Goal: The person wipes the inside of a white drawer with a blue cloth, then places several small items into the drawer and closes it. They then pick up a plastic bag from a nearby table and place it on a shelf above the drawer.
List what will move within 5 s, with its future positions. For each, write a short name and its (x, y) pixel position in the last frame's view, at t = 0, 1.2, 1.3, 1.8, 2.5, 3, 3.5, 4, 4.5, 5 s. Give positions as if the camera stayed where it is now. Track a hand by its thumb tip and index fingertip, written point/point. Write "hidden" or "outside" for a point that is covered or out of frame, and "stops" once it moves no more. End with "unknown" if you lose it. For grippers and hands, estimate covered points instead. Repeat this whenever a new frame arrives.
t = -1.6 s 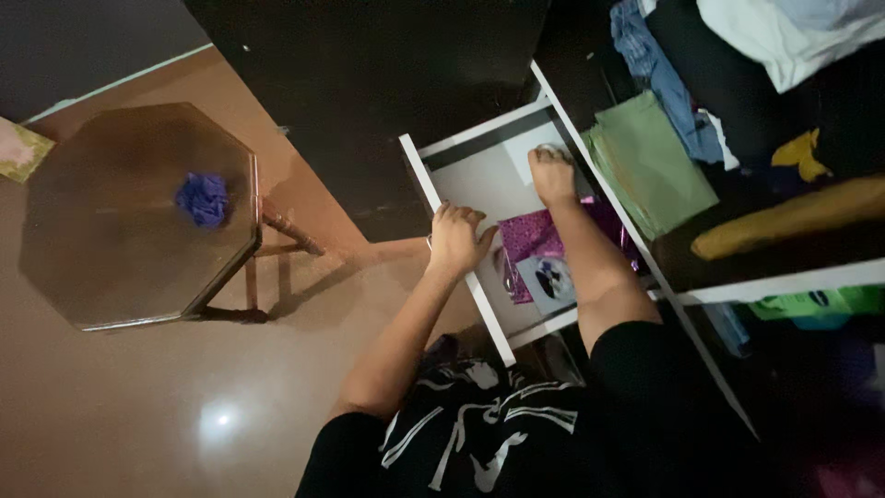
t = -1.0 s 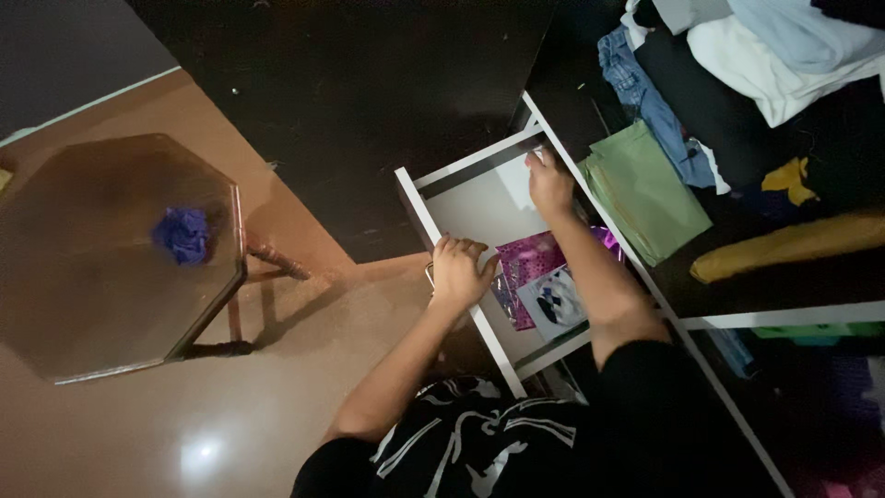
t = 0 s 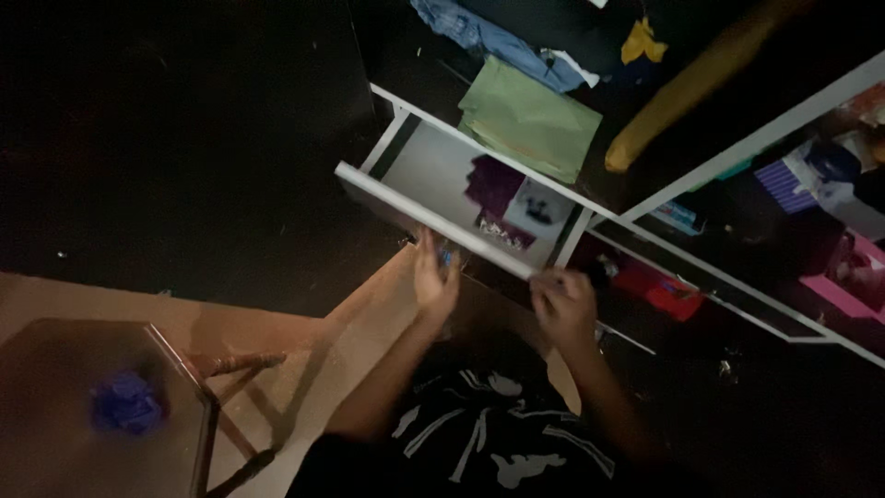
white drawer with dark front: (463, 201) (515, 180) (521, 176) (523, 188) stops
left hand: (458, 253)/(424, 224) (517, 187)/(500, 147) (517, 188)/(501, 151) (507, 267)/(484, 234) (535, 326)/(527, 283) (485, 287)/(516, 294) (486, 354)/(514, 327) (566, 443)/(585, 408) (631, 475)/(637, 422) (715, 428)/(737, 387)
right hand: (537, 290)/(537, 280) (536, 237)/(565, 206) (538, 238)/(565, 206) (530, 252)/(491, 236) (568, 283)/(507, 268) (495, 350)/(505, 313) (533, 377)/(527, 359) (591, 394)/(575, 363) (736, 465)/(697, 415) outside

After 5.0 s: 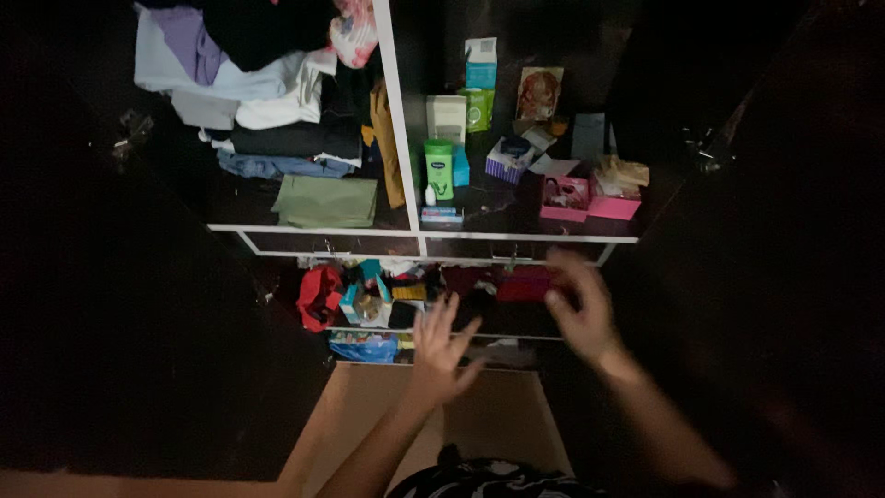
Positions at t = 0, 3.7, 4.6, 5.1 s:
white ruffled cloth bundle: hidden hidden (418, 212) outside
right hand: (551, 294)/(555, 262) outside (475, 255)/(470, 149) outside

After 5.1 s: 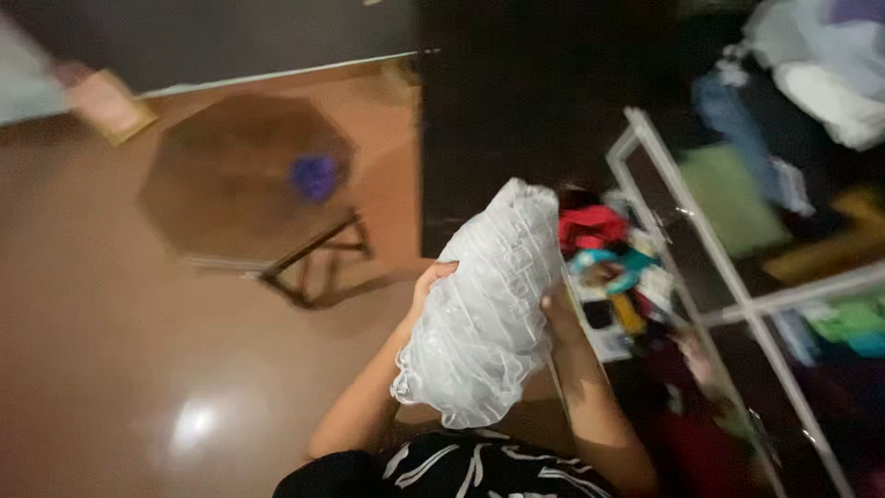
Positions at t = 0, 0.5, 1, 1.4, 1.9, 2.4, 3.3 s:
white ruffled cloth bundle: (484, 304) (262, 213) (179, 70) (222, 85) (265, 100) (265, 100) hidden
left hand: (452, 270)/(491, 269) (290, 248)/(289, 245) (254, 183)/(253, 188) (274, 185)/(272, 189) (308, 193)/(274, 188) (406, 232)/(407, 192) outside
right hand: (535, 293)/(536, 262) (386, 233)/(378, 236) (297, 166)/(303, 153) (315, 185)/(328, 180) (380, 202)/(401, 200) (455, 291)/(467, 293) unknown

